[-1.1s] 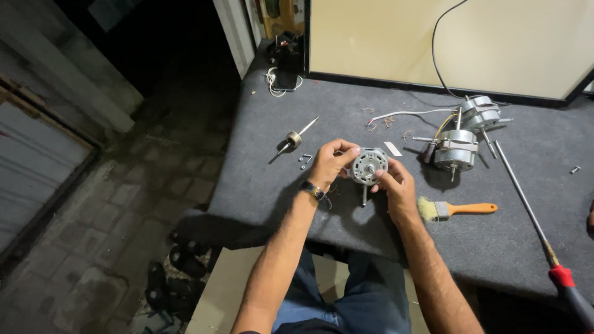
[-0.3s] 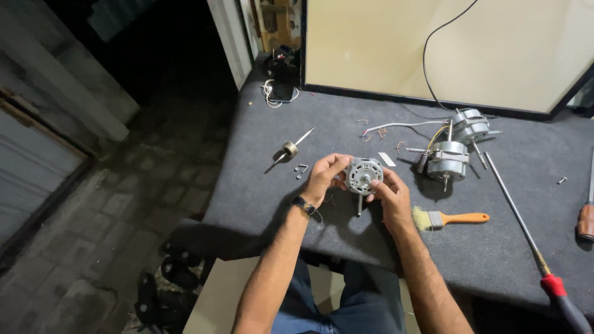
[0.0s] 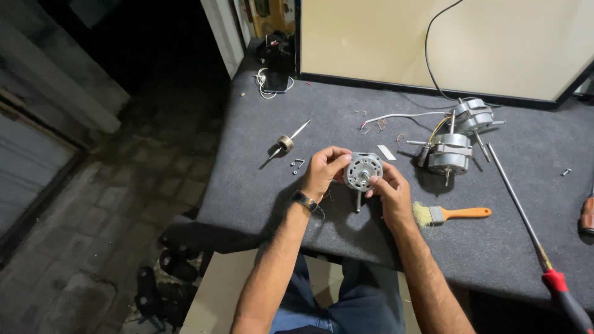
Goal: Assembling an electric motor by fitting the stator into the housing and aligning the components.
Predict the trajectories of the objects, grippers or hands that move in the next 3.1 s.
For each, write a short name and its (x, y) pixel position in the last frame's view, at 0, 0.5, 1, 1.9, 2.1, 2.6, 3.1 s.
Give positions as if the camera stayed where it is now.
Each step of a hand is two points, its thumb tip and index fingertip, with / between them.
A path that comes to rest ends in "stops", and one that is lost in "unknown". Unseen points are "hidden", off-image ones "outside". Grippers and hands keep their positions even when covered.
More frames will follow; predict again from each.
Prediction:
silver electric motor: (363, 173) (359, 176) (346, 184) (349, 188) (347, 192) (339, 199) (356, 190)
left hand: (351, 156)/(352, 154) (345, 166)/(343, 162) (340, 186)/(337, 179) (358, 193)/(352, 185) (360, 191)/(356, 185) (349, 189)/(348, 189) (366, 197)/(360, 182)
right hand: (371, 177)/(372, 160) (363, 189)/(374, 160) (340, 207)/(352, 167) (334, 163)/(330, 158) (292, 159)/(298, 159) (290, 159)/(295, 158) (311, 146)/(313, 148)

